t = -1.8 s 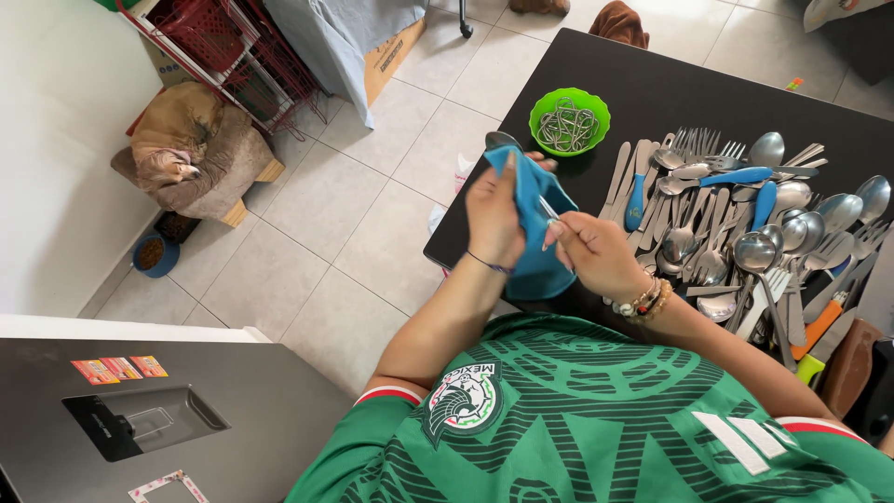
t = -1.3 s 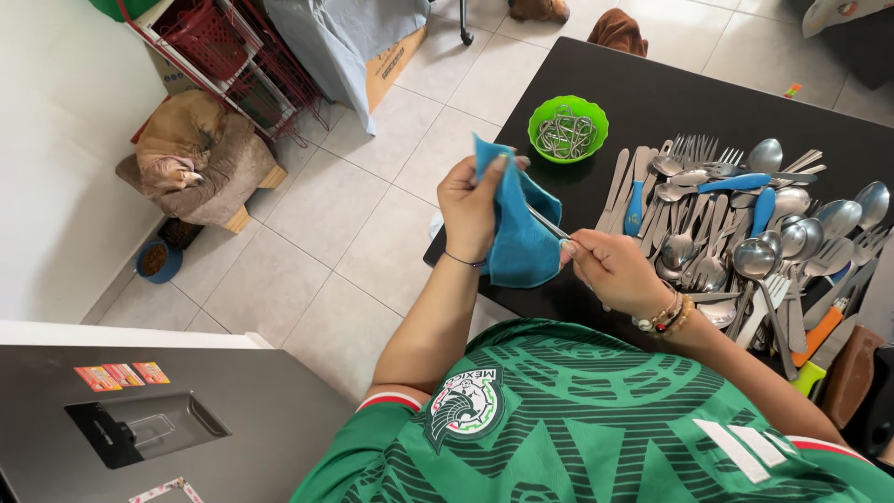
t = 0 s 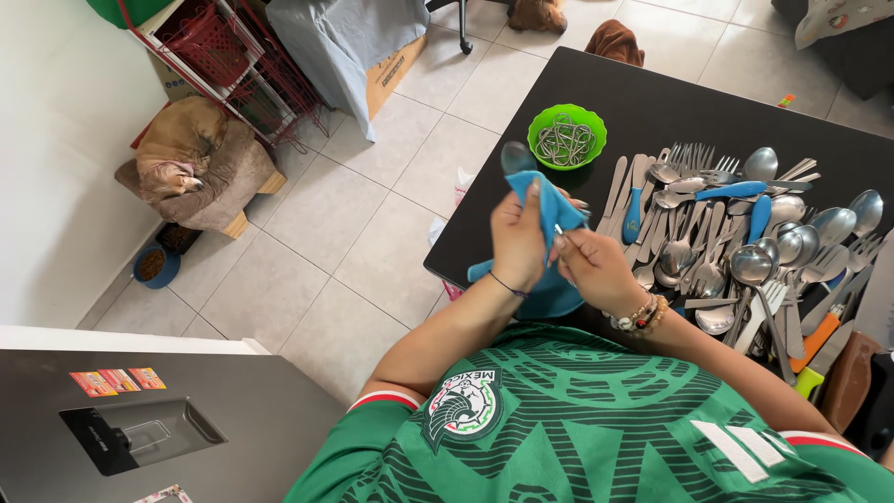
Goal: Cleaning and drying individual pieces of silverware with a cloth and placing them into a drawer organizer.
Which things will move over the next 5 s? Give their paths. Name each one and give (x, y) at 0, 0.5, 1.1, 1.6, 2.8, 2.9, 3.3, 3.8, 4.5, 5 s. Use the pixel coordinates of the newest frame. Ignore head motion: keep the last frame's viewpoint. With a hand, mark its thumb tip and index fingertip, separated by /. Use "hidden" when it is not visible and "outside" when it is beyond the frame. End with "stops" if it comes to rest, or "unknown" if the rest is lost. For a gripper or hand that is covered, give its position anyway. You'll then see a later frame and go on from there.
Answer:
blue cloth: (550, 245) (558, 232) (569, 263) (540, 231) (554, 253) (553, 252) (559, 243) (571, 260) (546, 237) (545, 246)
large steel spoon: (548, 212) (540, 163) (579, 166) (567, 203) (556, 215) (556, 212) (540, 172) (581, 187) (572, 205) (556, 225)
left hand: (534, 184)/(560, 195) (554, 191)/(582, 198) (582, 221)/(592, 229) (498, 159)/(529, 140) (546, 176)/(583, 187) (541, 177)/(579, 186) (557, 187)/(594, 192) (595, 230)/(610, 244) (514, 172)/(550, 156) (542, 187)/(569, 167)
right hand: (555, 244)/(554, 264) (563, 236)/(555, 245) (574, 193)/(574, 194) (582, 210)/(572, 214) (563, 224)/(559, 237) (565, 226)/(561, 239) (572, 224)/(566, 241) (582, 195)/(575, 200) (574, 208)/(577, 205) (557, 231)/(562, 228)

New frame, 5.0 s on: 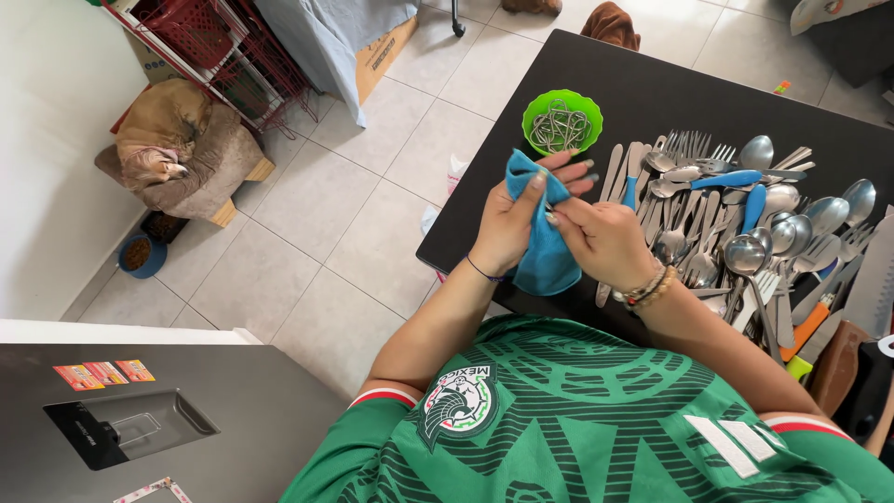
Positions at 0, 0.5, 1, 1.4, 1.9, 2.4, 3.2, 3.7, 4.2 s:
blue cloth: (542, 235) (539, 234) (546, 231) (537, 239) (542, 248) (550, 255) (536, 237) (516, 236) (524, 237)
large steel spoon: (553, 212) (550, 218) (565, 191) (557, 209) (592, 198) (611, 203) (545, 213) (537, 218) (547, 213)
left hand: (540, 173)/(568, 153) (535, 172)/(560, 180) (542, 184)/(540, 161) (544, 187)/(537, 185) (546, 217)/(530, 216) (564, 221)/(566, 218) (510, 167)/(536, 174) (495, 166)/(491, 175) (518, 164)/(524, 161)
right hand: (554, 219)/(559, 216) (551, 224)/(553, 225) (569, 197)/(570, 202) (557, 219)/(556, 226) (636, 181)/(646, 179) (659, 178)/(658, 184) (562, 231)/(567, 264) (568, 242)/(580, 275) (570, 235)/(577, 270)

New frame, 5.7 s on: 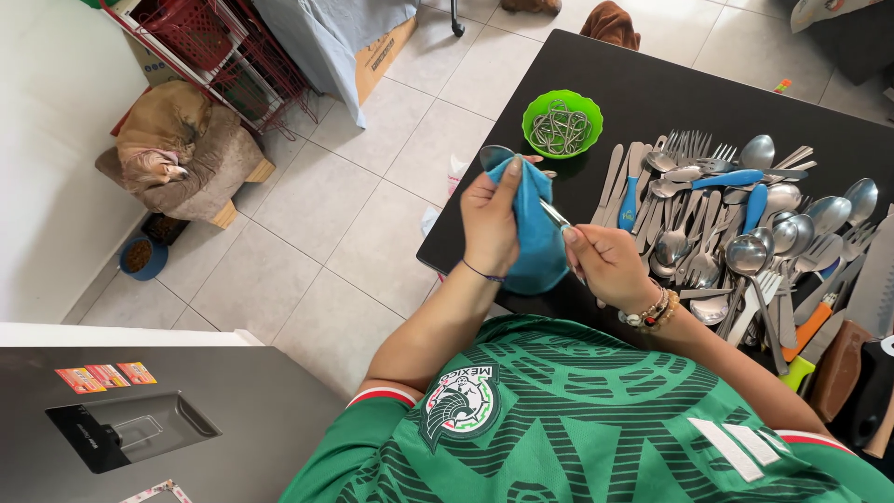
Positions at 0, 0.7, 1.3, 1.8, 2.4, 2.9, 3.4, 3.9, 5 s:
blue cloth: (534, 231) (551, 239) (559, 249) (564, 257) (537, 223) (540, 234) (549, 241) (536, 229) (555, 236)
large steel spoon: (548, 210) (533, 158) (544, 155) (622, 152) (566, 197) (559, 211) (556, 213) (559, 213) (537, 160)
left hand: (515, 163)/(535, 163) (541, 175)/(561, 178) (558, 194)/(579, 199) (599, 232)/(606, 237) (509, 147)/(529, 126) (542, 170)/(548, 166) (549, 169)/(568, 171) (527, 156)/(541, 166) (548, 177)/(577, 186)
right hand: (568, 234)/(575, 268) (568, 228)/(576, 232) (576, 228)/(596, 235) (608, 179)/(604, 191) (577, 217)/(577, 220) (568, 225)/(567, 238) (564, 226)/(556, 238) (568, 230)/(567, 238) (575, 225)/(570, 232)

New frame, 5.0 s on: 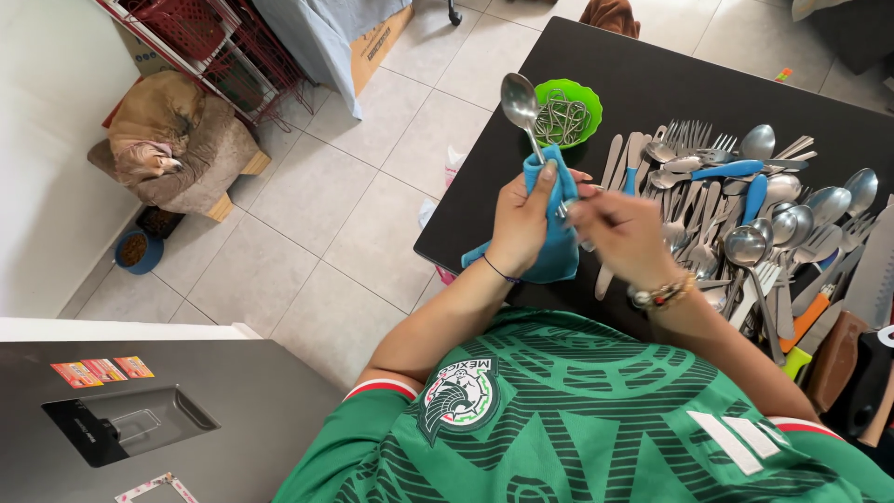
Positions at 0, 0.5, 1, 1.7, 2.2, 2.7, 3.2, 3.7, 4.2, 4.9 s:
blue cloth: (555, 226) (530, 235) (540, 241) (527, 193) stops
large steel spoon: (536, 148) (607, 161) (680, 174) (724, 404) outside outside outside outside outside hidden
left hand: (548, 166)/(577, 175) (600, 219)/(609, 238) (531, 209)/(528, 205) (667, 393)/(693, 388) outside outside outside outside outside outside
right hand: (575, 214)/(570, 222) (601, 163)/(590, 170) (688, 159)/(673, 167) (704, 390)/(691, 386) outside outside outside outside outside outside

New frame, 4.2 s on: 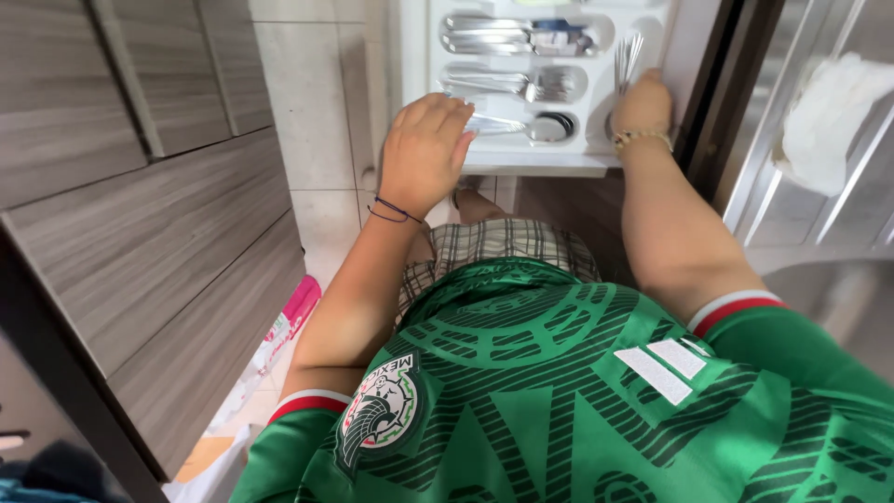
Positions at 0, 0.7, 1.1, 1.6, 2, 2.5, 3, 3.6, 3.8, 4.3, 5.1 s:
blue cloth: (21, 492) (21, 492) (21, 492) (21, 492) (47, 496) outside outside outside outside outside outside
left hand: (470, 138)/(471, 110) outside outside outside outside outside outside outside outside outside outside
right hand: (637, 95)/(644, 87) (4, 386)/outside outside outside outside outside outside outside outside outside outside

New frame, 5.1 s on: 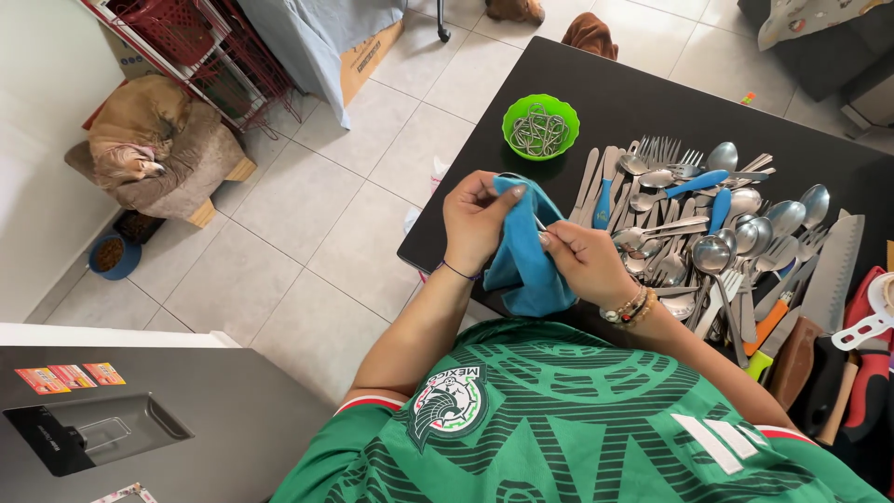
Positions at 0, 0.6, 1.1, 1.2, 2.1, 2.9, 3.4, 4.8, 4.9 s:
blue cloth: (527, 251) (546, 267) (519, 239) (523, 237) (535, 240) (535, 265) (528, 233) (532, 255) (533, 255)
small steel spoon: (539, 224) (574, 233) (534, 246) (537, 240) (540, 224) (572, 222) (544, 237) (567, 233) (565, 230)
left hand: (522, 190)/(512, 190) (554, 251)/(541, 242) (506, 180)/(512, 174) (504, 175)/(521, 172) (519, 179)/(536, 170) (514, 234)/(529, 219) (519, 179)/(528, 173) (521, 223)/(512, 216) (512, 223)/(520, 209)
right hand: (544, 240)/(543, 243) (600, 239)/(605, 237) (543, 254)/(538, 275) (541, 250)/(540, 274) (553, 240)/(556, 269) (607, 221)/(609, 234) (551, 253)/(554, 280) (591, 241)/(593, 257) (595, 241)/(597, 255)

